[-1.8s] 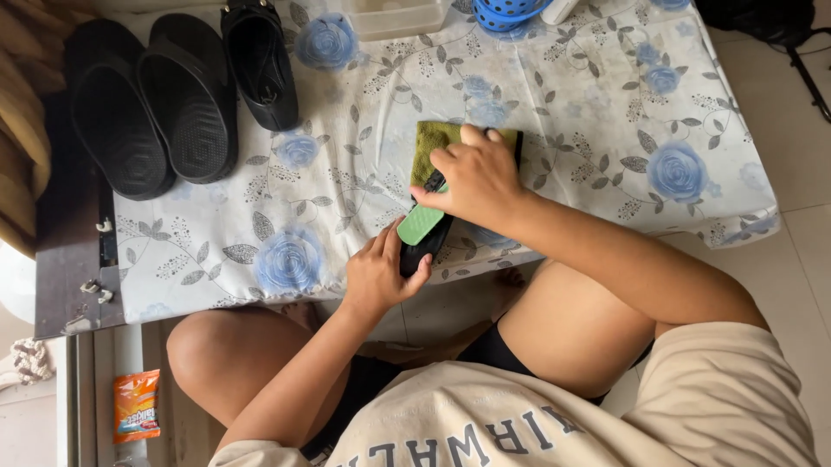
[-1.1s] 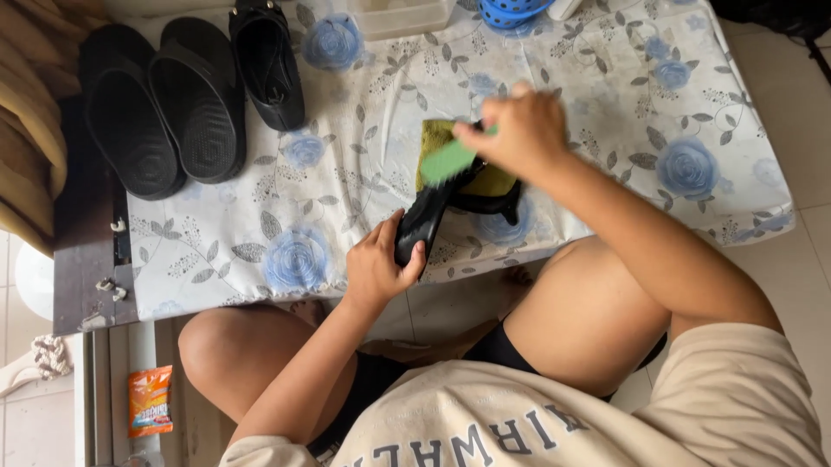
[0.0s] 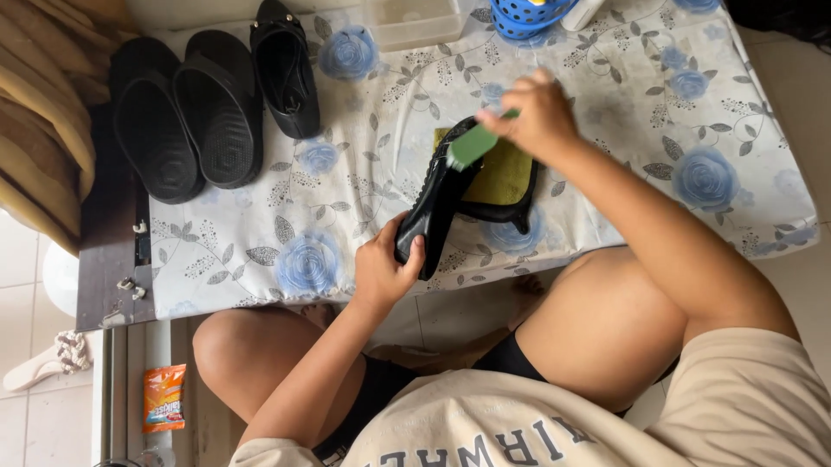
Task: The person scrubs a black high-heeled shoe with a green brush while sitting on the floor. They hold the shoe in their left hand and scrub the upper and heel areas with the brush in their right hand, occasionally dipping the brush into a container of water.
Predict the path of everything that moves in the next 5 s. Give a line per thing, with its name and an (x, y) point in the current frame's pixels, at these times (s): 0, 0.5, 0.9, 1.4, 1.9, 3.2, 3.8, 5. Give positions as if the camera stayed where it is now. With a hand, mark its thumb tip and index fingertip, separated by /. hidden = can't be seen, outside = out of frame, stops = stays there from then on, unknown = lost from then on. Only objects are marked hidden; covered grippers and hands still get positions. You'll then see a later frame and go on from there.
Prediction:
green scrub brush: (480, 139) (491, 120) (481, 129) (490, 128) (471, 149) (464, 141) (496, 104) (478, 123)
right hand: (480, 110)/(509, 120) (492, 98)/(526, 98) (482, 103)/(516, 102) (489, 113)/(524, 108) (474, 120)/(505, 126) (463, 122)/(499, 125) (504, 88)/(524, 105) (487, 104)/(510, 117)

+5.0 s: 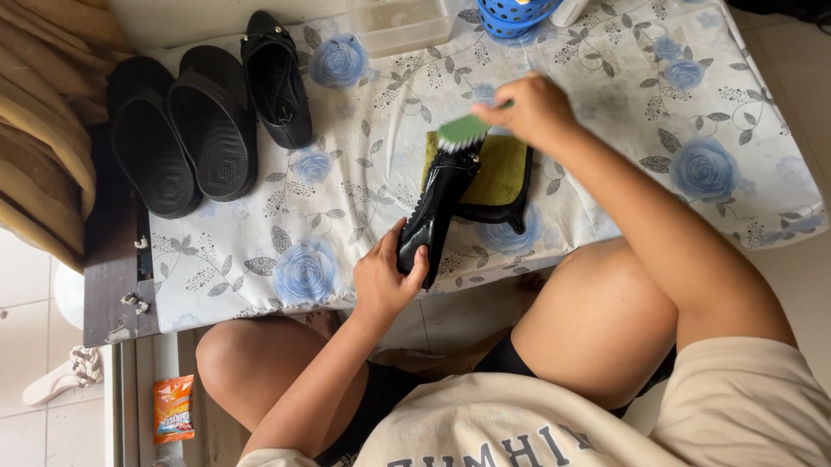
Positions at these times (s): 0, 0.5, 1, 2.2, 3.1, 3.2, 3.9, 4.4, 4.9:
green scrub brush: (471, 126) (483, 112) (505, 107) (504, 108) (472, 134) (454, 154) (474, 138) (465, 143) (452, 164)
right hand: (479, 107)/(504, 118) (484, 97)/(519, 108) (507, 95)/(531, 111) (500, 99)/(533, 115) (475, 115)/(510, 125) (452, 146)/(488, 133) (473, 124)/(505, 112) (463, 125)/(495, 121) (447, 147)/(479, 135)

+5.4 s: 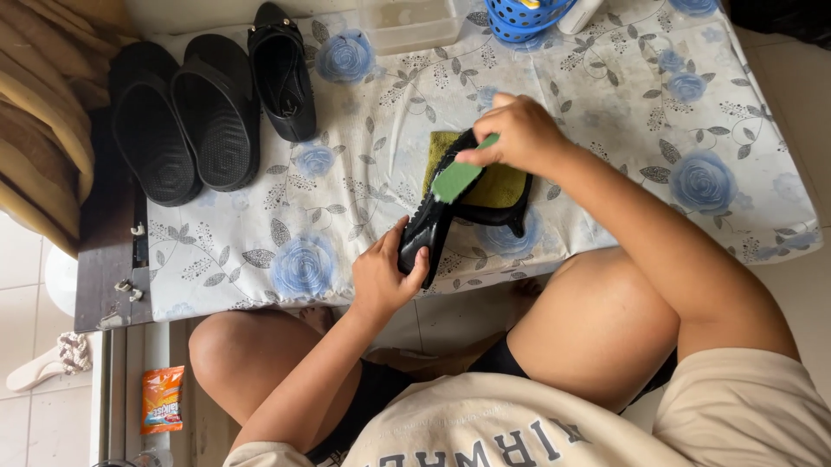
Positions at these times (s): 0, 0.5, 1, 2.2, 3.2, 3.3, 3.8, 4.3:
green scrub brush: (464, 171) (461, 169) (479, 133) (444, 171) (481, 131) (500, 116) (492, 126) (483, 141)
right hand: (458, 156)/(493, 147) (459, 143)/(489, 136) (483, 110)/(513, 110) (441, 152)/(467, 135) (487, 108)/(513, 106) (500, 105)/(532, 100) (498, 108)/(519, 110) (487, 125)/(510, 131)

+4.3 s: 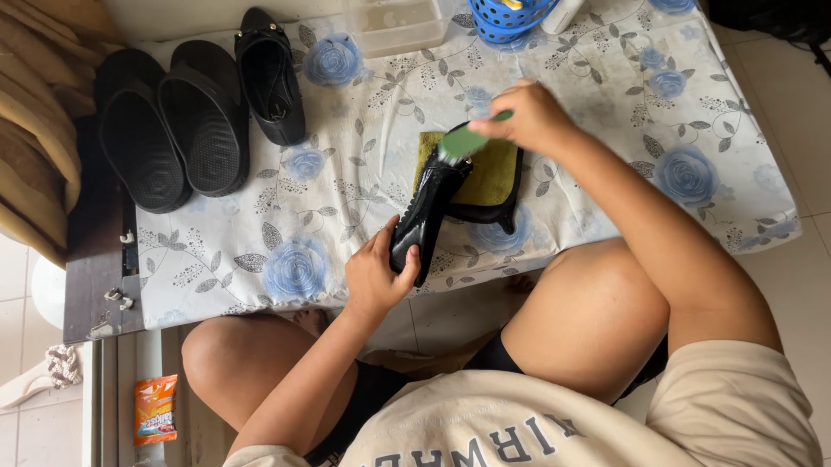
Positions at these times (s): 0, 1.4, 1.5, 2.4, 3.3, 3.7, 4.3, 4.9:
green scrub brush: (471, 139) (452, 146) (467, 133) (466, 135) (473, 132) (448, 165) (457, 161) (477, 130)
right hand: (474, 123)/(497, 128) (451, 134)/(480, 135) (464, 116)/(488, 123) (470, 114)/(496, 120) (476, 117)/(506, 126) (450, 147)/(493, 147) (455, 145)/(507, 138) (480, 113)/(512, 116)

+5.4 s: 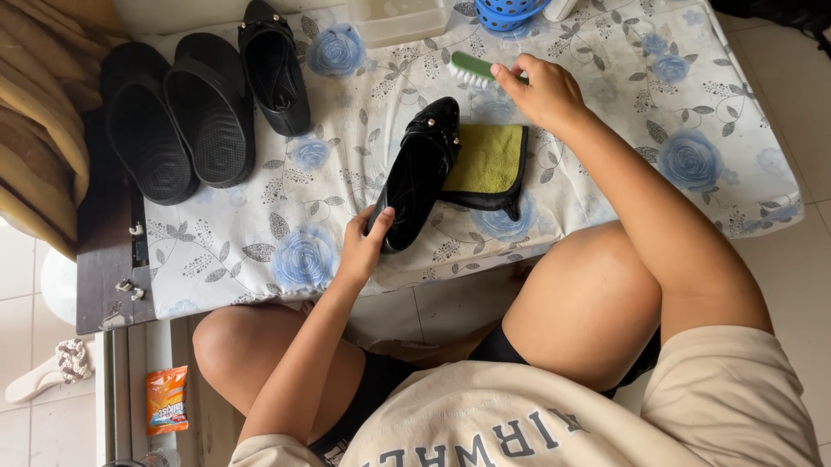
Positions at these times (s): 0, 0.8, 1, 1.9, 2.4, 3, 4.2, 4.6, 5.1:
black glossy heeled shoe: (419, 174) (422, 172) (425, 178) (417, 174) (428, 180) (436, 182) (436, 187) (439, 179) (438, 191)
green scrub brush: (483, 71) (478, 65) (482, 64) (474, 46) (434, 7) outside (460, 129) (434, 220) (467, 167)
left hand: (387, 212)/(394, 215) (410, 226)/(394, 201) (397, 218)/(399, 212) (408, 230)/(387, 196) (422, 238)/(395, 197) (413, 233)/(401, 201) (437, 248)/(403, 208) (431, 244)/(400, 213) (438, 254)/(401, 217)
right hand: (496, 68)/(514, 81) (493, 67)/(513, 90) (489, 73)/(509, 87) (502, 69)/(494, 42) (454, 8)/(447, 1) (453, 3)/outside (491, 127)/(484, 130) (454, 224)/(461, 214) (483, 177)/(493, 162)

